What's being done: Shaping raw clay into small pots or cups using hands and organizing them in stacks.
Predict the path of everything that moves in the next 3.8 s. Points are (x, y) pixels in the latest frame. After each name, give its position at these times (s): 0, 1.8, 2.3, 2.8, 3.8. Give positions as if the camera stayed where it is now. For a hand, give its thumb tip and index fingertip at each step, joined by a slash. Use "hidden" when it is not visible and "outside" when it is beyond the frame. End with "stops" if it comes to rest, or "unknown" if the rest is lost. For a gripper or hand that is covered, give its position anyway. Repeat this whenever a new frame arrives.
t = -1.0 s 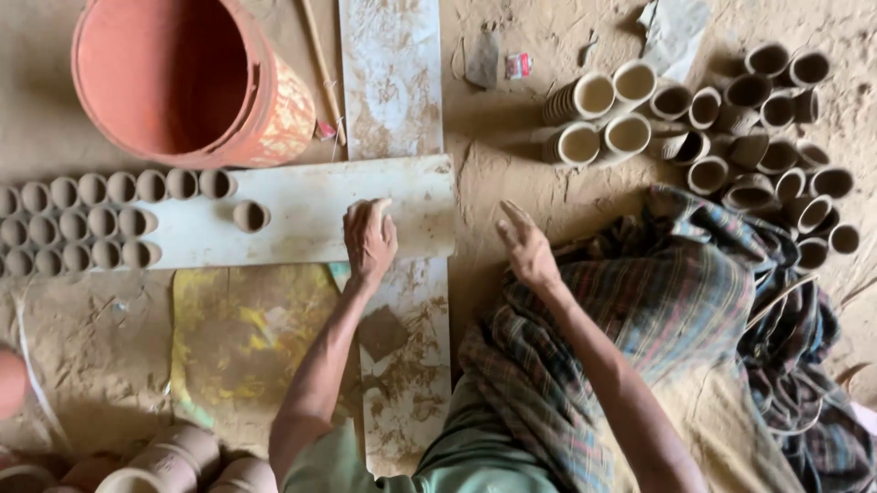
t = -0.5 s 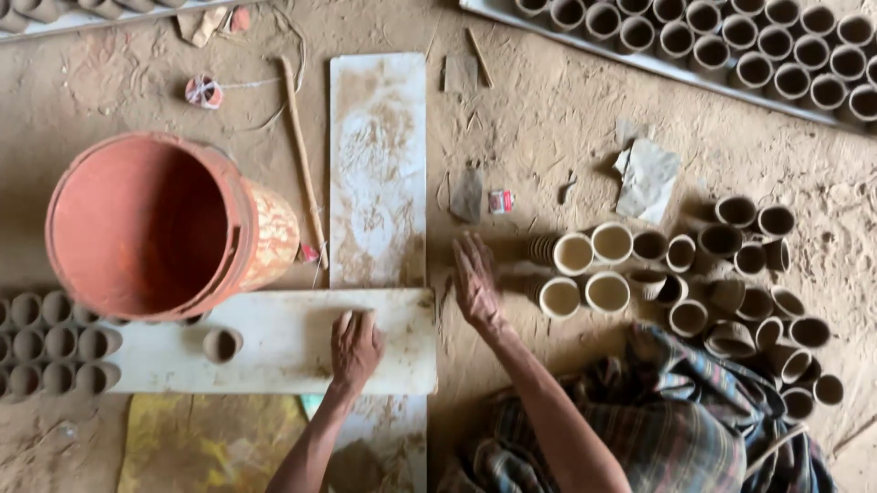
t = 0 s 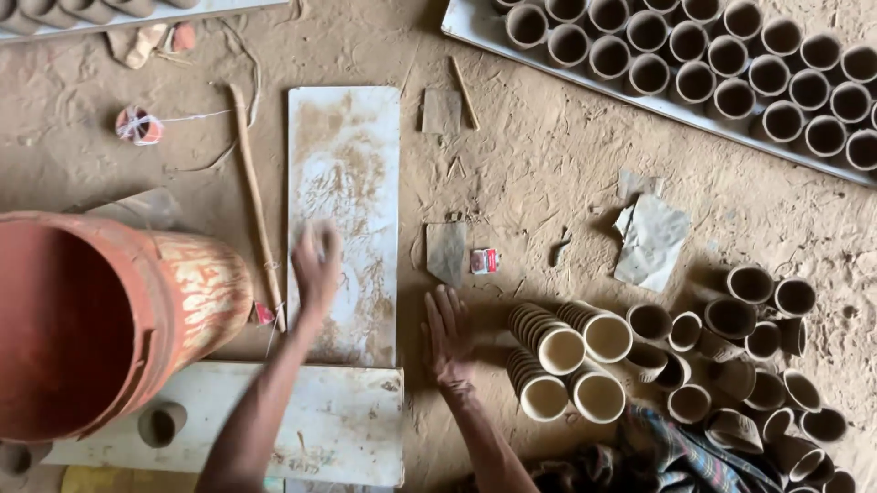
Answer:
long white board loaded with clay cups: (103, 14) hidden (163, 65) (262, 172) (244, 215)
right hand: (425, 321)/(431, 294) (425, 338)/(425, 311) (442, 331)/(446, 304) (450, 341)/(456, 315) (454, 343)/(456, 316)

